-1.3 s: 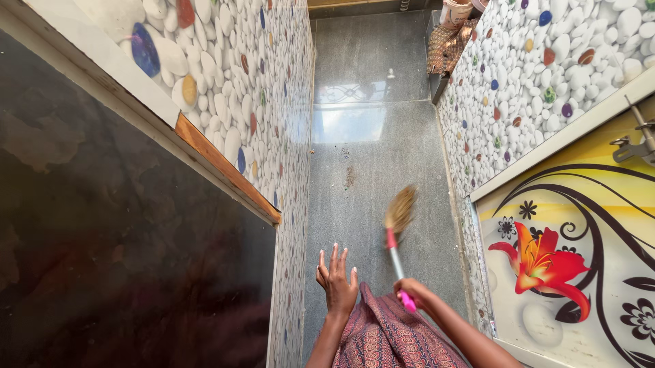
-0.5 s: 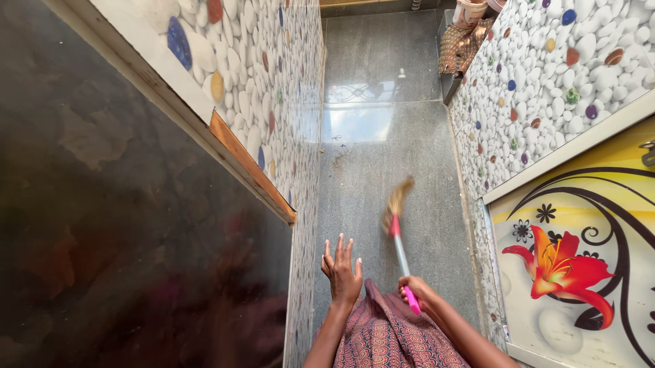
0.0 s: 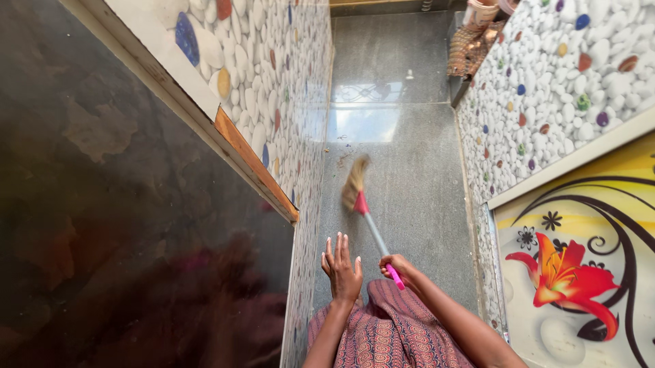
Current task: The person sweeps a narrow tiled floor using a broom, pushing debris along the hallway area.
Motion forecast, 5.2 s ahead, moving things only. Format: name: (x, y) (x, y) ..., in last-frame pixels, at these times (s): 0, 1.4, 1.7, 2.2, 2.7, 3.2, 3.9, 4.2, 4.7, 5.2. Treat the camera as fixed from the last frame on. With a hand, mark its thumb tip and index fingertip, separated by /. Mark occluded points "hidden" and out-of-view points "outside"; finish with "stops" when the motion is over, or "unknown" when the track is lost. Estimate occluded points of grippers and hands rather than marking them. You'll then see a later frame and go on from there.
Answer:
grass broom with pink and grey handle: (364, 210) (362, 184) (362, 215) (383, 159) (365, 197) (373, 168) (374, 175) (384, 161) (385, 238) (377, 177)
left hand: (358, 260)/(344, 236) (371, 246)/(356, 223) (368, 238)/(353, 219) (365, 240)/(351, 221) (366, 241)/(351, 221) (369, 236)/(357, 216) (371, 234)/(357, 214) (363, 229)/(346, 212) (364, 208)/(351, 191) (368, 213)/(358, 196)
right hand: (377, 260)/(377, 262) (411, 235)/(408, 227) (410, 244)/(407, 242) (413, 215)/(411, 210) (403, 235)/(402, 233) (408, 223)/(407, 217) (403, 209)/(405, 209) (417, 209)/(417, 206) (426, 226)/(424, 231) (422, 184)/(422, 188)

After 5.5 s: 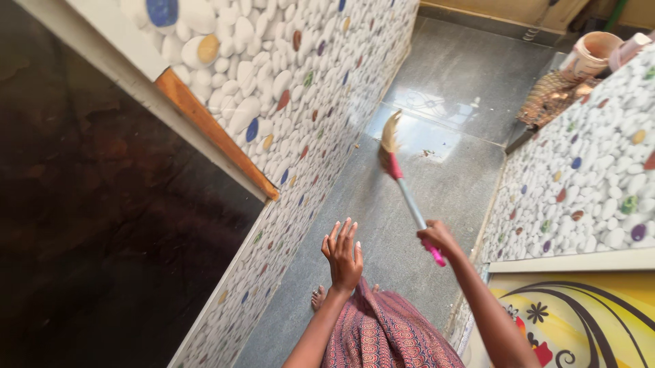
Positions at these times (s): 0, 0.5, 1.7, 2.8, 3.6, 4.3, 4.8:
grass broom with pink and grey handle: (397, 175) (367, 232) (398, 208) (400, 193) (386, 180) (363, 177) (382, 152)
left hand: (358, 245)/(355, 224) (360, 243)/(359, 222) (352, 238)/(349, 218) (356, 213)/(355, 192) (353, 196)/(351, 175) (353, 178)/(352, 158) (350, 171)/(351, 151)
right hand: (417, 236)/(419, 230) (398, 272)/(396, 269) (402, 256)/(404, 256) (399, 246)/(402, 242) (388, 229)/(389, 229) (375, 221)/(376, 219) (378, 211)/(380, 210)

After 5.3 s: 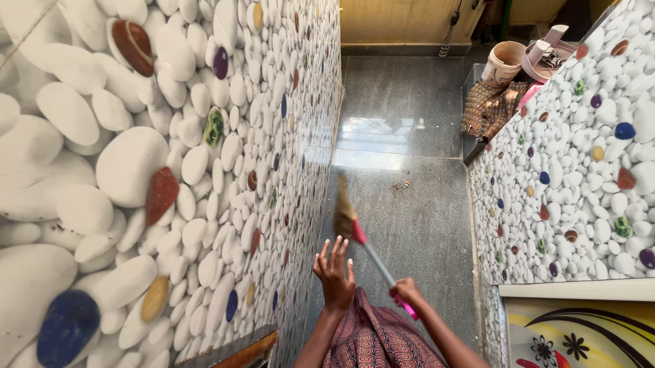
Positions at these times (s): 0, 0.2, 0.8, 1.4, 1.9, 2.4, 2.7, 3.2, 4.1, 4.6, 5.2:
grass broom with pink and grey handle: (361, 237) (389, 223) (354, 235) (355, 203) (362, 202) (346, 196) (357, 203) (345, 193) (353, 184) (374, 196) (351, 214)
left hand: (350, 261)/(345, 241) (343, 261)/(339, 242) (351, 259)/(347, 237) (340, 249)/(334, 229) (324, 246)/(318, 228) (324, 248)/(319, 231) (332, 248)/(327, 231) (334, 250)/(330, 232) (325, 244)/(321, 228) (334, 247)/(332, 230) (369, 260)/(368, 240)
right hand: (387, 289)/(387, 288) (399, 277)/(400, 277) (377, 283)/(377, 280) (373, 268)/(376, 257) (376, 247)/(378, 243) (368, 253)/(370, 241) (370, 242)/(371, 241) (366, 252)/(365, 242) (370, 242)/(373, 231) (382, 236)/(383, 236) (384, 280)/(383, 273)

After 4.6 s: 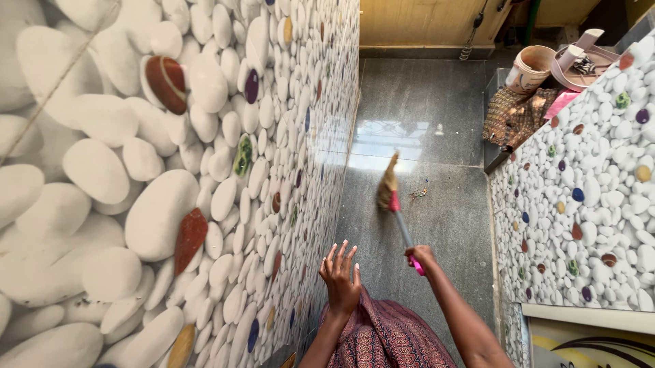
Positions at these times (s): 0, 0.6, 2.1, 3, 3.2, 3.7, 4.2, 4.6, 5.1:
grass broom with pink and grey handle: (396, 209) (372, 227) (428, 280) (440, 314) (456, 280) (481, 278) (469, 316) (427, 248) (483, 273)
left hand: (356, 266)/(354, 248) (393, 281)/(392, 260) (427, 324)/(431, 302) (437, 334)/(441, 312) (440, 340)/(444, 319) (440, 341)/(445, 319) (423, 317)/(428, 294) (401, 297)/(406, 275) (407, 298)/(414, 277)
right hand: (403, 250)/(404, 251) (406, 299)/(404, 291) (462, 350)/(465, 344) outside (491, 365)/(488, 353) (481, 359)/(481, 355) (431, 329)/(431, 336) (415, 277)/(418, 281) (456, 328)/(458, 329)

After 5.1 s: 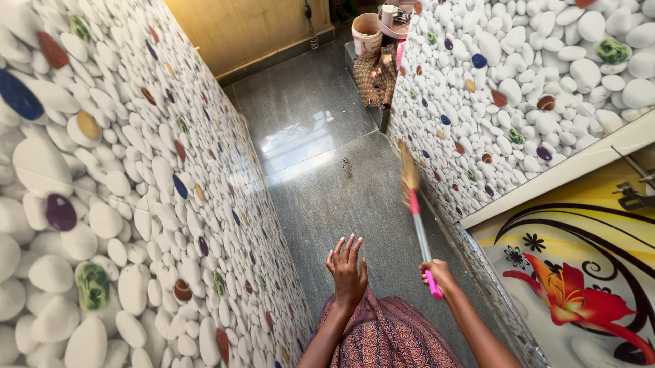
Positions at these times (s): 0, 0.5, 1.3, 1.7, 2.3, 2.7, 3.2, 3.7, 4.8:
grass broom with pink and grey handle: (414, 208) (369, 212) (369, 221) (377, 186) (379, 174) (389, 161) (367, 172) (400, 171) (366, 201)
left hand: (363, 261)/(359, 241) (353, 256)/(350, 236) (350, 248)/(347, 228) (355, 233)/(351, 214) (360, 221)/(353, 203) (360, 214)/(353, 197) (363, 209)/(354, 192) (359, 212)/(350, 194) (337, 218)/(327, 200)
right hand: (416, 263)/(419, 263) (386, 268)/(386, 264) (378, 274)/(377, 272) (397, 251)/(399, 241) (397, 219)/(399, 217) (408, 212)/(409, 206) (394, 212)/(395, 211) (402, 214)/(402, 215) (366, 233)/(368, 233)

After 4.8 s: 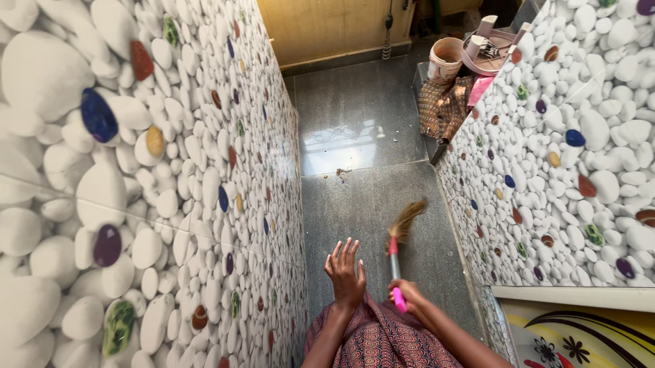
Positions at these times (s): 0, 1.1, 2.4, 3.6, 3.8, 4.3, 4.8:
grass broom with pink and grey handle: (394, 247) (416, 234) (374, 188) (365, 192) (339, 220) (381, 201) (341, 211)
left hand: (361, 263)/(355, 242) (368, 264)/(364, 243) (367, 255)/(359, 237) (370, 256)/(361, 237) (376, 254)/(368, 235) stops
right hand: (386, 282)/(388, 281) (406, 278)/(410, 277) (389, 242)/(390, 238) (400, 250)/(398, 243) (389, 263)/(385, 260) (404, 240)/(404, 240) (385, 259)/(382, 257)

